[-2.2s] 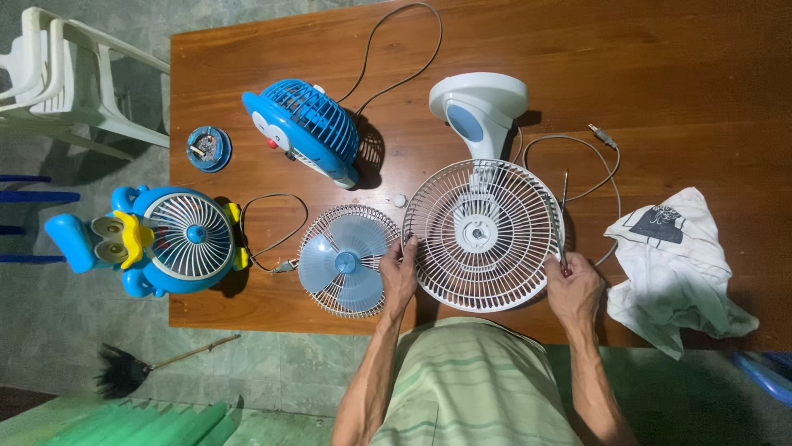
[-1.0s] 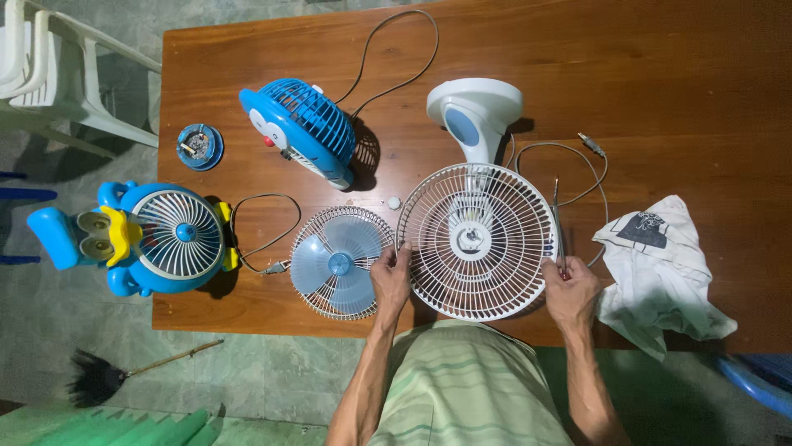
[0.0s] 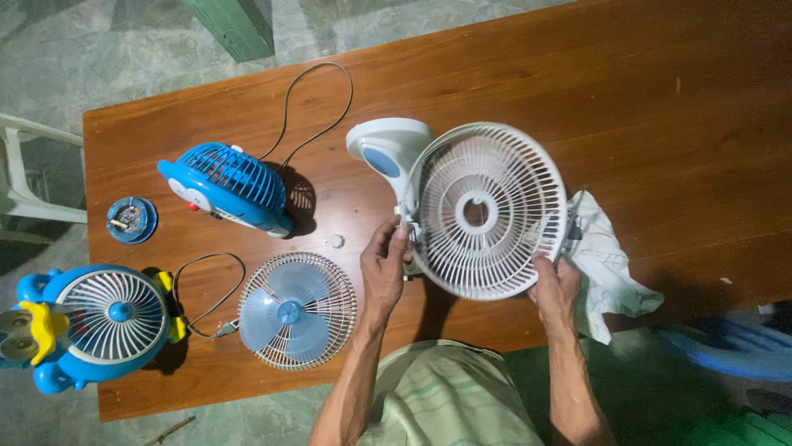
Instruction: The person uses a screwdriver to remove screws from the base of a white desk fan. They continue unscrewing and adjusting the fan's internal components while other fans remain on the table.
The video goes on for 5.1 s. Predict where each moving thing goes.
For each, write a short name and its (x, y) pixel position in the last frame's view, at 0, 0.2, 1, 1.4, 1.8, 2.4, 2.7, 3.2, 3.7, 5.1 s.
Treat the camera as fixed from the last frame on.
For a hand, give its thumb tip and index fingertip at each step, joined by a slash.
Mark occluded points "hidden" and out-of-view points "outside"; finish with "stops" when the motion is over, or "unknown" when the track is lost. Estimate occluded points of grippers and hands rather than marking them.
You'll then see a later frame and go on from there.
white round fan grille: (486, 212) (527, 187) (556, 193) (545, 188) (532, 194) stops
long purple-handled screwdriver: (563, 242) (585, 239) (581, 253) (559, 262) (415, 274) (403, 290) (404, 287) (405, 288) (401, 291) hidden
left hand: (402, 233)/(401, 218) (416, 253)/(412, 244) (403, 300)/(381, 289) (404, 300)/(395, 295) (403, 306)/(397, 299) (406, 304)/(399, 296) (407, 307)/(400, 299) stops
right hand: (536, 256)/(529, 261) (554, 249)/(552, 255) (562, 246)/(559, 256) (548, 272)/(554, 268) (438, 294)/(431, 279) (426, 305)/(419, 293) (425, 303)/(418, 290) stops

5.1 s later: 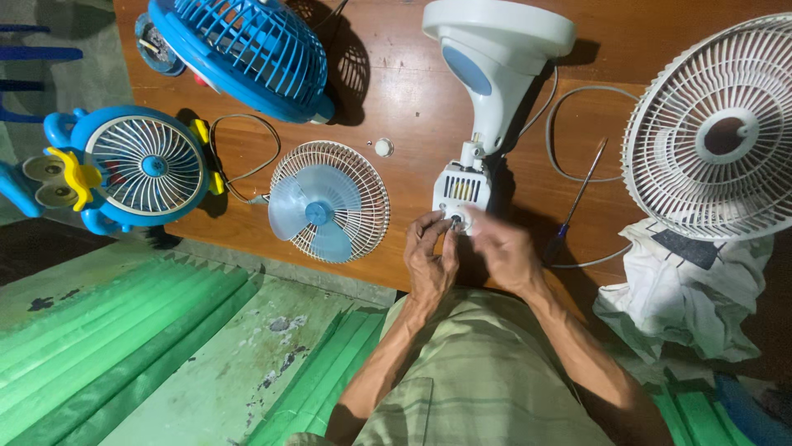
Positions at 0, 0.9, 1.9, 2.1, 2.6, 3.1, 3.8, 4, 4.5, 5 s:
long purple-handled screwdriver: hidden (449, 207) hidden hidden (483, 196) (525, 209) (540, 208) (544, 207) (543, 199) (514, 207)
left hand: (452, 233)/(447, 221) (450, 232)/(448, 221) (448, 233)/(447, 220) (450, 233)/(448, 221) (451, 232)/(446, 222) (451, 231)/(447, 222) (449, 227)/(441, 205) (455, 223)/(450, 202) (452, 219)/(448, 198) (453, 211)/(448, 199)
right hand: (478, 235)/(467, 207) (476, 234)/(466, 209) (493, 221)/(487, 192) (477, 229)/(468, 200) (494, 233)/(490, 218) (524, 242)/(524, 227) (538, 232)/(537, 226) (540, 232)/(540, 228) (542, 230)/(543, 225) (485, 217)/(490, 202)

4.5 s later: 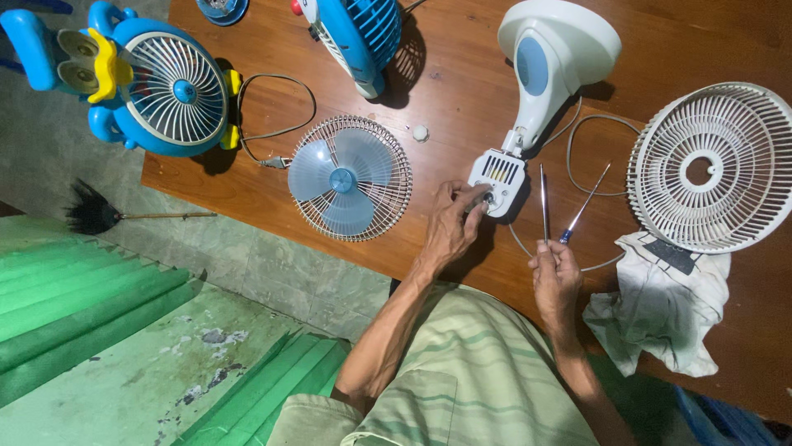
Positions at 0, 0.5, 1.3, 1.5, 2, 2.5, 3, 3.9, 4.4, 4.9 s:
long purple-handled screwdriver: (546, 222) (533, 210) (507, 165) (510, 172) (499, 176) (541, 181) (563, 194) (545, 214) (543, 212) (537, 205)
left hand: (482, 207)/(484, 188) (482, 202)/(478, 193) (477, 201)/(477, 196) (478, 202)/(477, 197) (477, 204)/(475, 198) (462, 204)/(458, 196) (472, 207)/(468, 198) (479, 203)/(477, 196) stops
right hand: (542, 247)/(539, 246) (508, 214)/(510, 206) (496, 192)/(497, 197) (497, 197)/(497, 200) (494, 198)/(494, 198) (521, 197)/(519, 197) (539, 210)/(535, 209) (526, 228)/(528, 224) (528, 225)/(538, 215) (523, 227)/(534, 214)

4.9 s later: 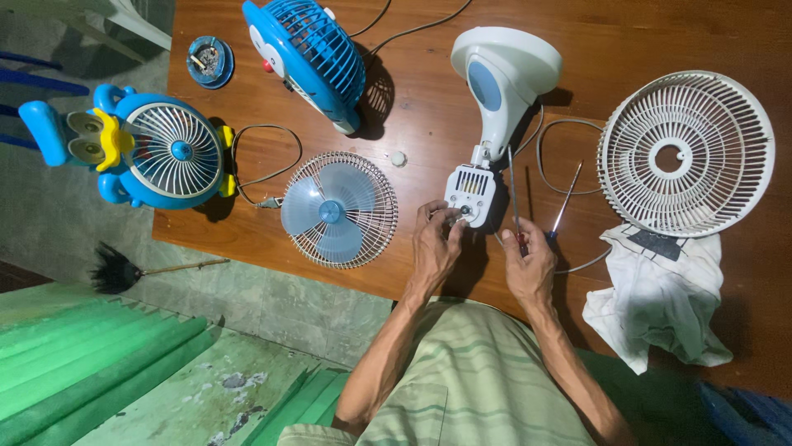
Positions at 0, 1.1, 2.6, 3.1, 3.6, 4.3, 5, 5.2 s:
long purple-handled screwdriver: (516, 211) (516, 221) (528, 231) (536, 220) (536, 217) (552, 206) (530, 205) (554, 200)
right hand: (505, 233)/(516, 220) (510, 239)/(518, 230) (533, 238)/(520, 234) (524, 220)/(523, 222) (519, 214)/(520, 211) (529, 203)/(528, 201) (513, 198)/(511, 200) (533, 197)/(528, 202)

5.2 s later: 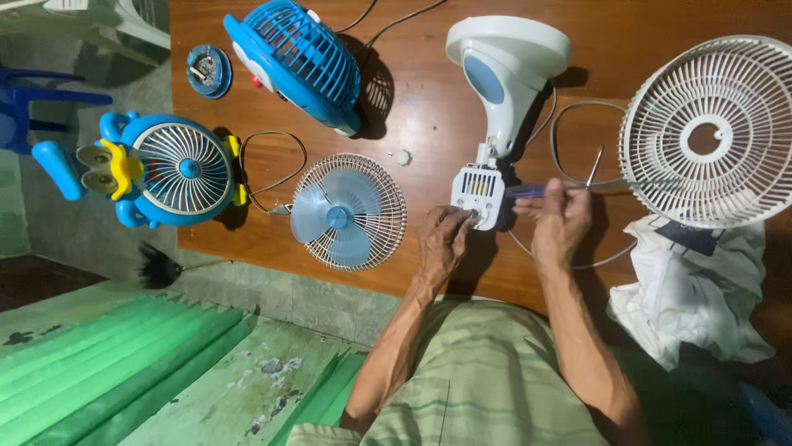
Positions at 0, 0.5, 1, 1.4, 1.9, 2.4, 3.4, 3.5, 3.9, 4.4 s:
long purple-handled screwdriver: (572, 188) (544, 194) (588, 183) (541, 193) (594, 180) (579, 181) (560, 181) (574, 181) (527, 188) (568, 177)
right hand: (547, 188)/(543, 191) (529, 188)/(527, 190) (560, 179)/(556, 184) (522, 186)/(520, 190) (563, 176)/(553, 182) (545, 174)/(538, 179) (530, 181)/(520, 188) (546, 177)/(536, 184) (506, 187)/(501, 196) (533, 175)/(523, 186)

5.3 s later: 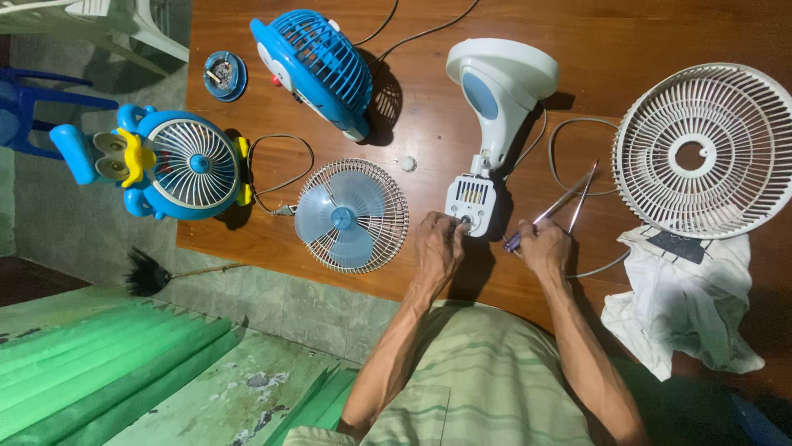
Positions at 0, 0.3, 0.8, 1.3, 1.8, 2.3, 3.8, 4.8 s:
long purple-handled screwdriver: (544, 214) (535, 208) (533, 197) stops
left hand: (461, 227)/(457, 226) (463, 225)/(458, 222) (454, 226)/(457, 217) (461, 227)/(464, 224) (455, 226)/(459, 220) (459, 228)/(449, 211) (406, 216)/(406, 205) (454, 230)/(445, 213)
right hand: (523, 222)/(529, 234) (522, 222)/(537, 229) (481, 230)/(487, 219) (474, 228)/(477, 218) (484, 229)/(485, 228) (561, 217)/(563, 218) (423, 154)/(430, 155) (512, 239)/(511, 236)

